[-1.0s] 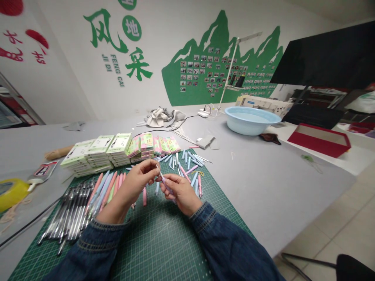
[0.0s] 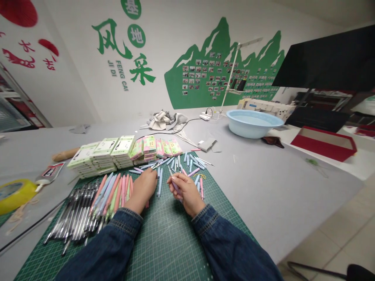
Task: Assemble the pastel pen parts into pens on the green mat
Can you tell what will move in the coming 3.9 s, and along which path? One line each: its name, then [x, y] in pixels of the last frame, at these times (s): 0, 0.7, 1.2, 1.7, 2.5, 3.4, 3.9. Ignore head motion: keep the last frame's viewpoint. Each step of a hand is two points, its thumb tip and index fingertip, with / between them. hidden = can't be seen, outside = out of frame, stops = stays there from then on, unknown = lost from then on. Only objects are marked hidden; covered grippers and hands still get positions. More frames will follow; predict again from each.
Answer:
purple pen top section: hidden hidden hidden hidden [156, 164] [165, 168] [163, 171]
left hand: [156, 178]/[156, 180] [163, 165]/[163, 161] [168, 169]/[168, 166] [151, 182]/[150, 183] [159, 166]/[157, 162] [167, 169]/[167, 165] [164, 172]/[167, 168]

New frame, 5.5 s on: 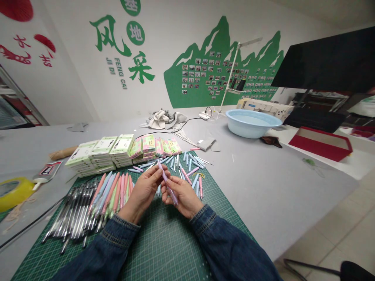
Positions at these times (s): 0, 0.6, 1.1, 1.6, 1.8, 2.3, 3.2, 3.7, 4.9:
purple pen barrel: [172, 193] [156, 186] [103, 179] [102, 189] [104, 189] [110, 190] stops
purple pen top section: [162, 171] [147, 173] [107, 166] [108, 178] [109, 178] [115, 179] stops
right hand: [168, 180]/[163, 182] [165, 192]/[158, 188] [169, 181]/[165, 176] [178, 175]/[177, 175] [178, 175]/[177, 175] [179, 175]/[177, 175] [171, 189]/[167, 186] [174, 183]/[170, 170] [185, 169]/[185, 168]

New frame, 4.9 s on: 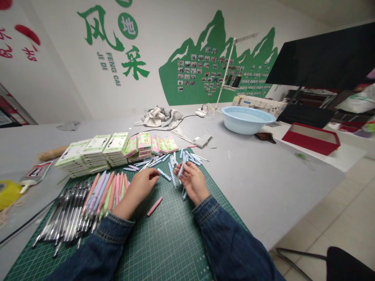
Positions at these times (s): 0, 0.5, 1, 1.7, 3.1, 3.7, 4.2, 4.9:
light blue pen barrel: [181, 169] [172, 175] [175, 175] [192, 165] [177, 165] [178, 171] [183, 167] [184, 165]
white ink refill: hidden hidden hidden [175, 159] [171, 148] [173, 156] [181, 151] [182, 150]
left hand: [159, 177]/[162, 175] [167, 170]/[173, 158] [154, 169]/[159, 161] [174, 164]/[174, 164] [174, 148]/[171, 146] [171, 161]/[169, 161] [203, 257]/[202, 253] [195, 241]/[197, 239]
right hand: [181, 166]/[181, 165] [171, 176]/[171, 172] [176, 171]/[176, 169] [192, 160]/[192, 157] [178, 167]/[174, 163] [178, 167]/[174, 165] [184, 164]/[180, 161] [184, 163]/[181, 161]

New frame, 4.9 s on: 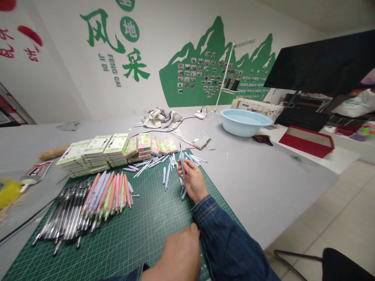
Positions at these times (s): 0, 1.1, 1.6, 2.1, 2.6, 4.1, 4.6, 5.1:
light blue pen barrel: [183, 165] [182, 168] [181, 169] [181, 171] [180, 169] [166, 177] [167, 178] [167, 183]
white ink refill: [181, 151] [180, 154] [178, 155] [179, 157] [177, 155] [161, 166] [163, 165] [163, 168]
left hand: [193, 240]/[195, 238] [132, 183]/[133, 186] [133, 181]/[135, 184] [138, 179]/[139, 181] unknown
right hand: [183, 164]/[180, 162] [183, 164]/[180, 162] [182, 165]/[178, 164] [182, 165]/[178, 163] [181, 165]/[177, 163] [166, 176]/[163, 175] stops

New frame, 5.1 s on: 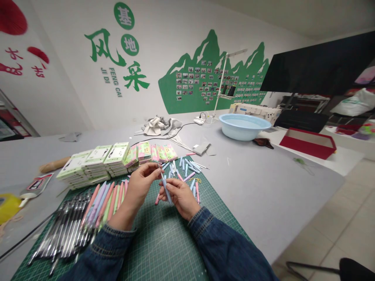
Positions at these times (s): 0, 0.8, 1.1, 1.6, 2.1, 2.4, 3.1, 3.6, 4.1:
light blue pen top section: hidden hidden hidden hidden hidden [140, 164] [156, 172] stops
left hand: [161, 170]/[160, 167] [157, 173]/[160, 169] [139, 185]/[139, 186] [138, 192]/[136, 193] unknown
right hand: [167, 184]/[162, 184] [164, 188]/[159, 187] [165, 187]/[161, 186] [165, 187]/[161, 185] [164, 188]/[161, 186] [163, 191]/[159, 188] [163, 188]/[160, 186] [164, 188]/[162, 185] [161, 192]/[163, 190]

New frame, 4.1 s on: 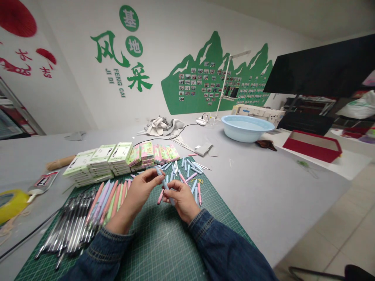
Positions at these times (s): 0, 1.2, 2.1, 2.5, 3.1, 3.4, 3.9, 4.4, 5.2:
light blue pen top section: [159, 173] [160, 178] [159, 180] [159, 180] [158, 179] [158, 179] stops
left hand: [164, 177]/[165, 175] [166, 180]/[157, 183] [157, 171]/[161, 172] [156, 172]/[160, 173] [155, 170]/[159, 172] [156, 171]/[159, 173] stops
right hand: [164, 191]/[166, 189] [161, 197]/[168, 192] [162, 192]/[161, 191] [161, 193]/[163, 192] [163, 189]/[159, 193] [164, 188]/[157, 193] [164, 189]/[159, 193] [165, 187]/[160, 191] [163, 190]/[157, 190]

